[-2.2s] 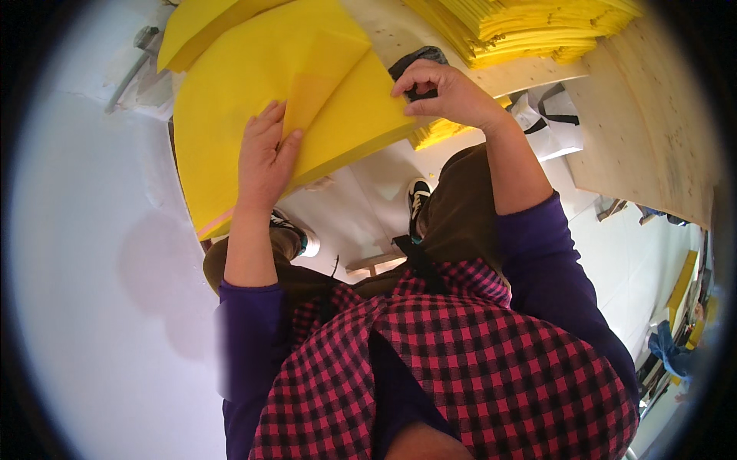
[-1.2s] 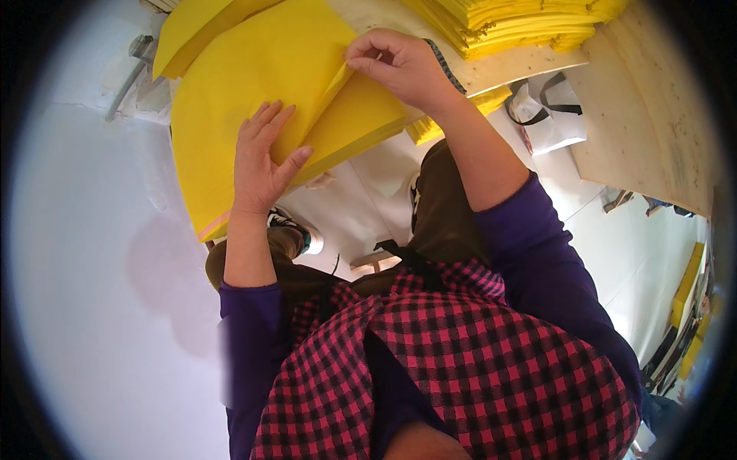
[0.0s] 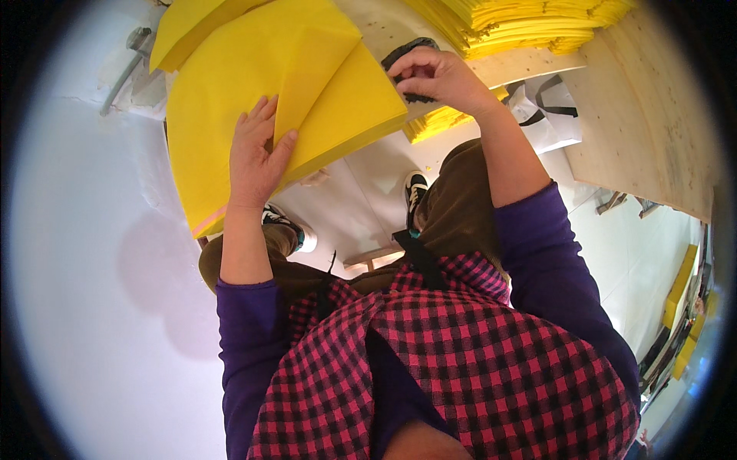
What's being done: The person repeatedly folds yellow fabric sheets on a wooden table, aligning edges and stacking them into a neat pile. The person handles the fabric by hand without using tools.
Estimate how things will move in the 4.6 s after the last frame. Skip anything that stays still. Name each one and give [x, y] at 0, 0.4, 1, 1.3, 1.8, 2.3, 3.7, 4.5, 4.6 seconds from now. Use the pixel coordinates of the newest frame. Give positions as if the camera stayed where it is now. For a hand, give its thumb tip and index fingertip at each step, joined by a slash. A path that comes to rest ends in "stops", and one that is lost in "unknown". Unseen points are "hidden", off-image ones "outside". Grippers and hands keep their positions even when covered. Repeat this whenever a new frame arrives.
left hand: [293, 134]/[286, 106] [294, 133]/[285, 107] [308, 140]/[294, 108] [297, 132]/[291, 113] [286, 128]/[287, 110] [296, 133]/[290, 115] stops
right hand: [400, 89]/[393, 74] [385, 96]/[384, 90] [360, 66]/[363, 59] [355, 56]/[353, 49] [389, 102]/[385, 91] [374, 77]/[373, 71] [417, 75]/[431, 71] [388, 100]/[386, 93] [387, 97]/[386, 91]

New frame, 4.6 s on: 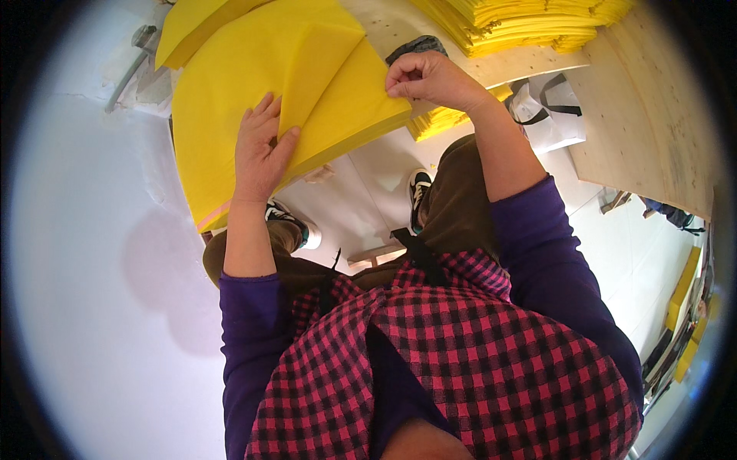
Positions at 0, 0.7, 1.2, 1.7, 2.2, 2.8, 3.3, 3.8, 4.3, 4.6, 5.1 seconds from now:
bunch of yellow fabric sheets: [269, 72] [268, 72] [268, 73] [272, 72] [265, 82] [254, 95] [255, 103] [249, 92] [252, 88] stops
left hand: [296, 131]/[295, 108] [315, 141]/[303, 110] [307, 140]/[300, 113] [304, 138]/[303, 113] [302, 138]/[303, 110] [199, 214]/[196, 182] [206, 194]/[202, 177] [181, 188]/[180, 175] [179, 175]/[187, 167] [179, 176]/[188, 167] [184, 172]/[191, 165]
right hand: [390, 95]/[389, 90] [363, 68]/[362, 62] [352, 52]/[347, 47] [369, 75]/[358, 23] [376, 81]/[360, 70] [382, 80]/[367, 69] [386, 83]/[373, 71] [386, 60]/[377, 50] [365, 44]/[365, 40] [364, 41]/[367, 39] [366, 43]/[373, 44]

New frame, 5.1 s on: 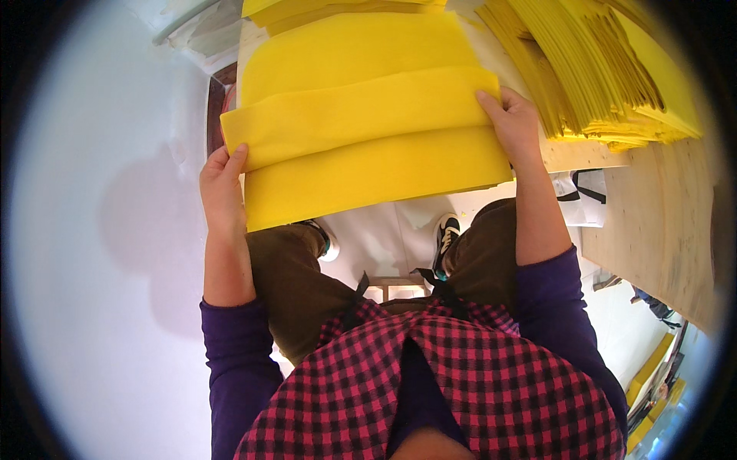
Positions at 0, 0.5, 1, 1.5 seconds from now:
left hand: [240, 145]/[248, 140] [233, 132]/[244, 130] [239, 129]/[247, 127] [247, 136]/[252, 134]

